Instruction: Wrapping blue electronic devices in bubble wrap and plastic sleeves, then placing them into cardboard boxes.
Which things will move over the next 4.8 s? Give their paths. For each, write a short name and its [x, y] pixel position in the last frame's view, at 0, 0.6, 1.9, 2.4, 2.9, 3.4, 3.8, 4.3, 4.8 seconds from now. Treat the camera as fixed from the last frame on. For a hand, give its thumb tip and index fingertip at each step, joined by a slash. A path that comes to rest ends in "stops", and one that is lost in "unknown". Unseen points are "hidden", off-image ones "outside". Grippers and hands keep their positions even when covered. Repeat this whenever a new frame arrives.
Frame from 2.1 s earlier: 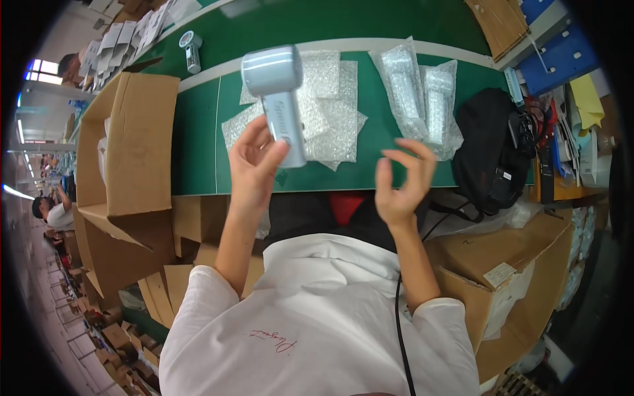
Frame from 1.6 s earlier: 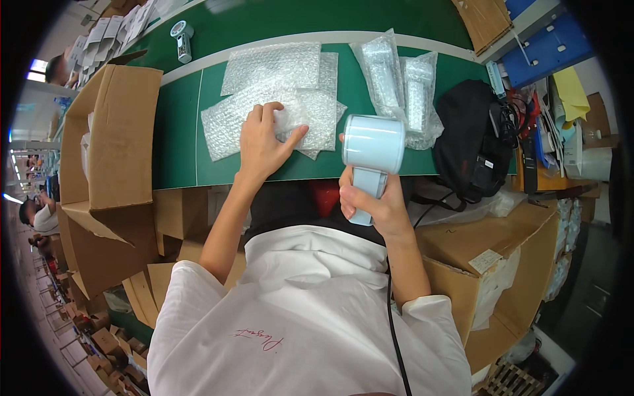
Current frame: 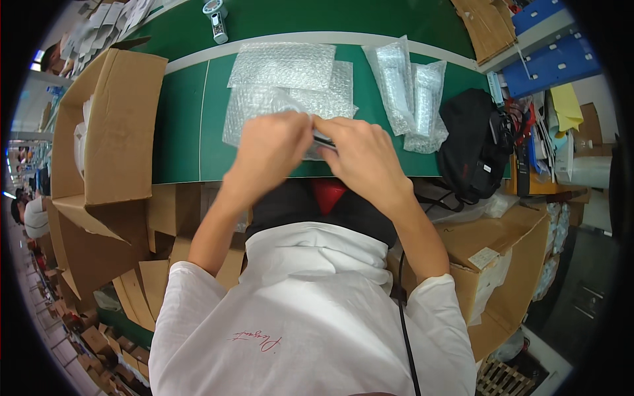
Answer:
light blue handheld fan: [322, 141] [384, 139] [442, 117] stops
bubble wrap sleeve: [272, 107] [364, 109] [444, 116] stops
light blue handheld fan: [216, 20] [216, 20] [246, 11] [333, 154] [361, 174] [388, 173] [392, 199] [391, 173] [283, 170]
bubble wrap sleeve: [282, 65] [282, 65] [282, 65] [282, 65] [291, 64] [231, 50] [237, 131] [239, 131] [233, 131]
left hand: [290, 120]/[281, 131] [358, 164]/[341, 178] [256, 19]/[252, 23] [293, 154]/[303, 134] [256, 63]/[237, 51] [194, 68]/[186, 61] [274, 169]/[272, 154] [268, 162]/[260, 163] [270, 168]/[262, 167]
right hand: [335, 149]/[329, 119] [392, 196]/[397, 142] [437, 158]/[440, 146] [339, 184]/[355, 134] [351, 193]/[377, 147] [374, 201]/[396, 154] [382, 203]/[410, 167] [387, 196]/[408, 152] [314, 193]/[305, 162]

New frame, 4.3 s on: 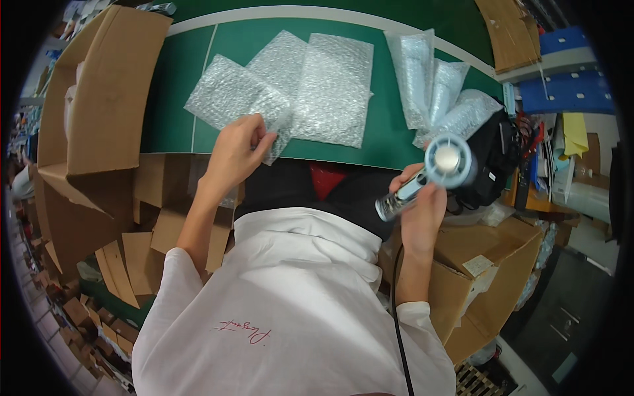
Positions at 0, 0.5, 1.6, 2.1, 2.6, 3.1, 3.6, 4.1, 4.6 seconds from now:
light blue handheld fan: [428, 176] [301, 153] [319, 106] [311, 107] [270, 127] [277, 109] [273, 95] [288, 73] [277, 55]
bubble wrap sleeve: [239, 102] [231, 102] [220, 99] [235, 104] [250, 76] [279, 67] [276, 89] [284, 74] [279, 54]
left hand: [267, 139]/[258, 140] [268, 146]/[260, 143] [239, 128]/[233, 130] [221, 129]/[219, 124] [248, 124]/[247, 118] [271, 140]/[268, 132] [273, 147]/[269, 146] [251, 81]/[246, 82] [276, 73]/[272, 32]
right hand: [395, 191]/[422, 148] [317, 179]/[309, 143] [344, 152]/[338, 120] [337, 161]/[332, 116] [304, 164]/[304, 124] [301, 142]/[305, 108] [299, 134]/[303, 104] [313, 113]/[316, 71] [296, 70]/[298, 54]

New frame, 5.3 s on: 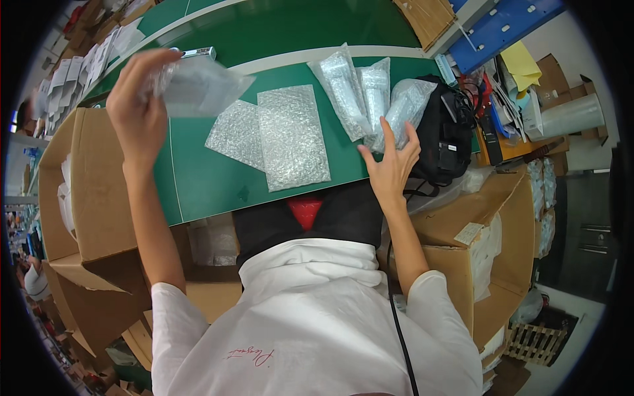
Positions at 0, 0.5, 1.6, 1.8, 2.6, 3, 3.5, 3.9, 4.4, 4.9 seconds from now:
bubble-wrapped blue fan: [341, 91] [341, 91] [341, 91] [341, 91] [361, 69] [366, 68] [187, 300] [203, 315] [222, 330] hidden
bubble-wrapped blue fan: [375, 92] [378, 97] [179, 282] [176, 324] [245, 326] hidden hidden hidden hidden hidden
light blue handheld fan: [403, 112] [413, 110] [183, 317] [188, 346] [237, 326] hidden hidden hidden hidden hidden
bubble wrap sleeve: [405, 110] [415, 108] [188, 316] [191, 345] [237, 326] hidden hidden hidden hidden hidden
light blue handheld fan: [193, 87] [312, 77] [137, 248] [146, 296] hidden hidden hidden hidden hidden hidden
bubble wrap sleeve: [196, 87] [312, 75] [136, 247] [146, 295] hidden hidden hidden hidden hidden hidden
light blue handheld fan: [196, 53] [196, 53] [196, 53] [196, 53] [196, 53] [196, 53] [196, 53] [196, 53] [196, 53] [284, 27]
left hand: [162, 88]/[177, 57] [315, 23]/[310, 30] [169, 262]/[151, 246] [167, 310]/[165, 314] [250, 331]/[253, 335] [222, 340]/[218, 340] [217, 304]/[200, 297] [210, 315]/[205, 313] [217, 345]/[217, 347] [207, 320]/[204, 320]
right hand: [372, 148]/[380, 121] [396, 140]/[393, 125] [152, 256]/[140, 270] [162, 296]/[148, 305] [379, 95]/[398, 81] [403, 49]/[414, 44] [210, 299]/[201, 300] [207, 304]/[198, 309] [325, 34]/[325, 21] [311, 37]/[322, 23]

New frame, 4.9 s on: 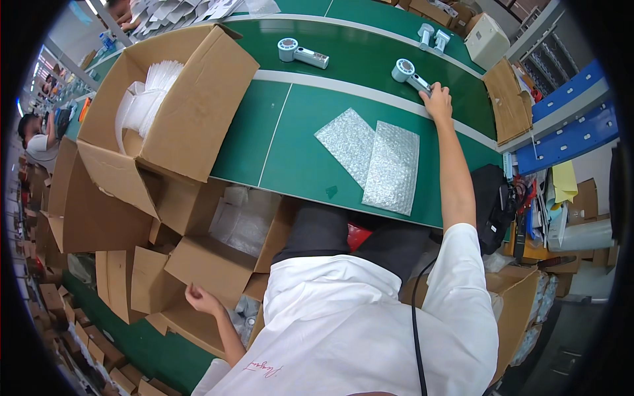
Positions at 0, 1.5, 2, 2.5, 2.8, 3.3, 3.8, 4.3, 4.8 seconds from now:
light blue handheld fan: [412, 78] [440, 203] [433, 189] [413, 172] [341, 175] [321, 166] [350, 162] [406, 168] [429, 202]
bubble wrap sleeve: [391, 168] [274, 154] [280, 152] [273, 150] [263, 149] [256, 153] [304, 123] [413, 158] [412, 194]
left hand: [200, 287]/[196, 285] [311, 183]/[306, 177] [291, 193]/[289, 188] [283, 186]/[288, 178] [288, 177]/[292, 171] [281, 161]/[283, 157] [328, 165]/[337, 156] [415, 177]/[423, 165] [452, 209]/[466, 199]
right hand: [420, 95]/[432, 87] [454, 222]/[460, 221] [439, 212]/[453, 204] [418, 202]/[432, 181] [362, 194]/[365, 173] [340, 188]/[344, 172] [364, 179]/[365, 169] [425, 181]/[412, 165] [432, 213]/[442, 169]

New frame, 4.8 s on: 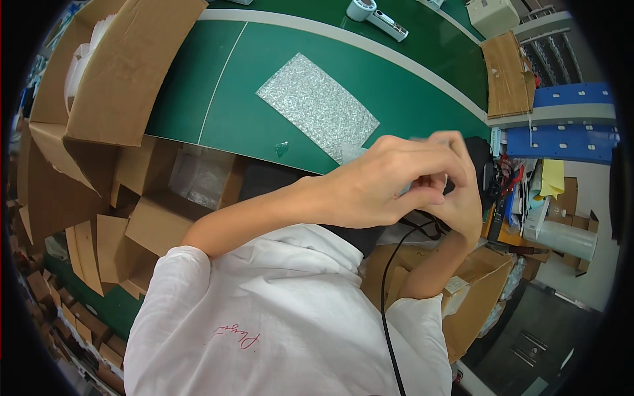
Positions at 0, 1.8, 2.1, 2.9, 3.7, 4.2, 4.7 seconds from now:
light blue handheld fan: [401, 183] [443, 119] stops
bubble wrap sleeve: [381, 163] [444, 117] stops
light blue handheld fan: [376, 18] [422, 41] [398, 122] [371, 121] [324, 103] [353, 106] [373, 110]
bubble wrap sleeve: [317, 107] [294, 94] [264, 80] [261, 88] [259, 81] [309, 65] [361, 67]
left hand: [431, 194]/[452, 186] [324, 141]/[326, 139] [249, 108]/[256, 85] [305, 108]/[302, 100] [286, 88]/[288, 94] [335, 100]/[335, 100] [347, 126]/[345, 126]
right hand: [404, 190]/[424, 138] [418, 62]/[431, 50] [418, 128]/[432, 120] [358, 147]/[376, 130] [325, 132]/[334, 107] [356, 123]/[363, 100] [381, 123]/[391, 100]

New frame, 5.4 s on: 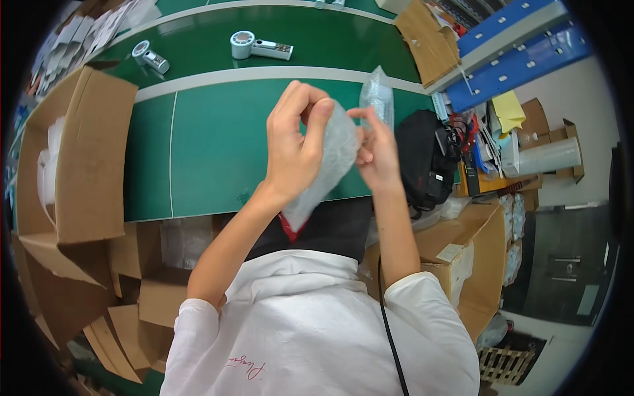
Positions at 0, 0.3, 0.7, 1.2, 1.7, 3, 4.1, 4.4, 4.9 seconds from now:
light blue handheld fan: [327, 158] [343, 124] [354, 123] [379, 111] [383, 113] stops
bubble wrap sleeve: [323, 166] [332, 123] [354, 126] [378, 113] stops
light blue handheld fan: [260, 47] [260, 47] [260, 47] [292, 48] [326, 86] [302, 102] [334, 99] stops
light blue handheld fan: [150, 56] [150, 56] [150, 56] [150, 56] [150, 56] [238, 102] [264, 92] stops
cardboard box of bubble sleeves: [183, 249] [183, 249] [183, 249] [183, 249] [183, 249] [183, 249] [168, 266] [164, 270] [162, 270]
left hand: [327, 106]/[327, 115] [349, 146]/[348, 145] [325, 114]/[335, 96] [265, 52]/[277, 30] [261, 51]/[277, 29] [278, 125]/[273, 112] [214, 285]/[211, 285] [194, 254]/[206, 266] [172, 245]/[156, 244]
right hand: [373, 107]/[351, 112] [371, 115]/[332, 110] [346, 135]/[342, 117] [366, 131]/[374, 116] [325, 113]/[335, 99] [284, 121]/[284, 102] [197, 238]/[210, 238] [212, 243]/[218, 240] [212, 251]/[217, 245]

